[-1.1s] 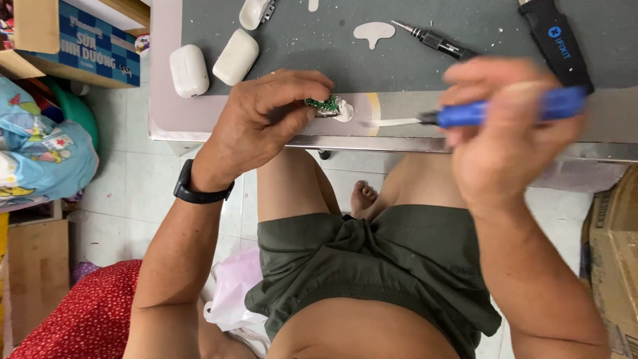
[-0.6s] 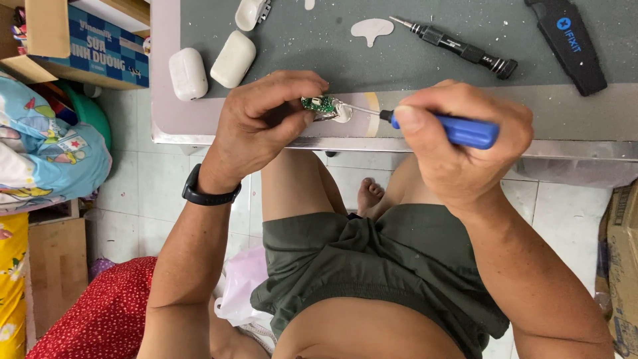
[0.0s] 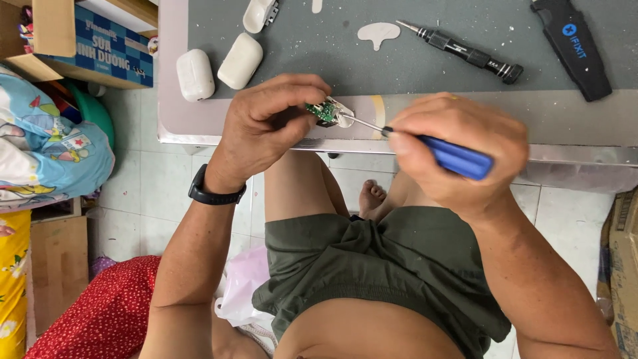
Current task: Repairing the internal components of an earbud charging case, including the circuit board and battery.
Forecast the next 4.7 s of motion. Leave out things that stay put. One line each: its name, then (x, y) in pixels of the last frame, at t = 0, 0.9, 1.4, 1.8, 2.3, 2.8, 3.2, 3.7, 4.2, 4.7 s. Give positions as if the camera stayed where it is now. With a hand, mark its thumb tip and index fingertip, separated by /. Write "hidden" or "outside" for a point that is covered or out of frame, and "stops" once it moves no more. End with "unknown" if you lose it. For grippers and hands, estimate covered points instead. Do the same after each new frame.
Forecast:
blue-handled screwdriver: (424, 147) (424, 157) (439, 158) (462, 105) (465, 116) (399, 148) (393, 147) (391, 150) (386, 158) (385, 157)
charging case insert with green circuit board: (330, 112) (326, 125) (332, 125) (335, 113) (340, 103) (339, 100) stops
left hand: (310, 123)/(326, 101) (301, 129)/(337, 111) (297, 132)/(334, 103) (343, 136)/(311, 79) (326, 125)/(315, 84) (325, 118)/(320, 87) (326, 121)/(315, 80) (325, 120)/(315, 83) (332, 122)/(316, 81) (335, 123)/(320, 84)
right hand: (402, 131)/(409, 129) (389, 147)/(399, 143) (443, 159)/(434, 141) (432, 109)/(460, 81) (443, 111)/(439, 100) (382, 138)/(380, 134) (375, 140)/(375, 133) (377, 138)/(374, 134) (369, 148)/(368, 143) (369, 148)/(368, 143)

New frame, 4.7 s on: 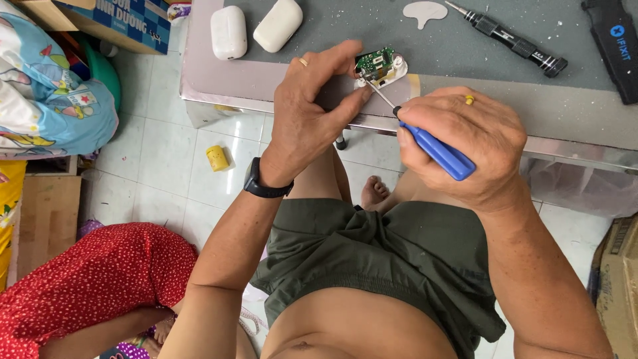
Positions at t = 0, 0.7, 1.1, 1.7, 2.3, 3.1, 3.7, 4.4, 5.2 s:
blue-handled screwdriver: (420, 133) (467, 127) (493, 104) (470, 82) (434, 97) (437, 99) (518, 107) (500, 81) (417, 109)
charging case insert with green circuit board: (380, 68) (381, 71) (394, 68) (398, 62) (389, 65) (391, 88) (392, 81) (375, 54) (375, 60)
left hand: (367, 98)/(360, 51) (369, 97)/(373, 68) (384, 84)/(387, 58) (377, 72)/(395, 24) (377, 75)/(383, 23) (374, 97)/(391, 52) (354, 87)/(421, 50) (365, 71)/(366, 13) (357, 68)/(365, 16)
right hand: (402, 123)/(405, 114) (452, 109)/(453, 102) (478, 93)/(478, 89) (434, 78)/(436, 55) (422, 80)/(419, 59) (407, 94)/(423, 84) (587, 60)/(497, 79) (478, 81)/(493, 68) (400, 107)/(401, 90)

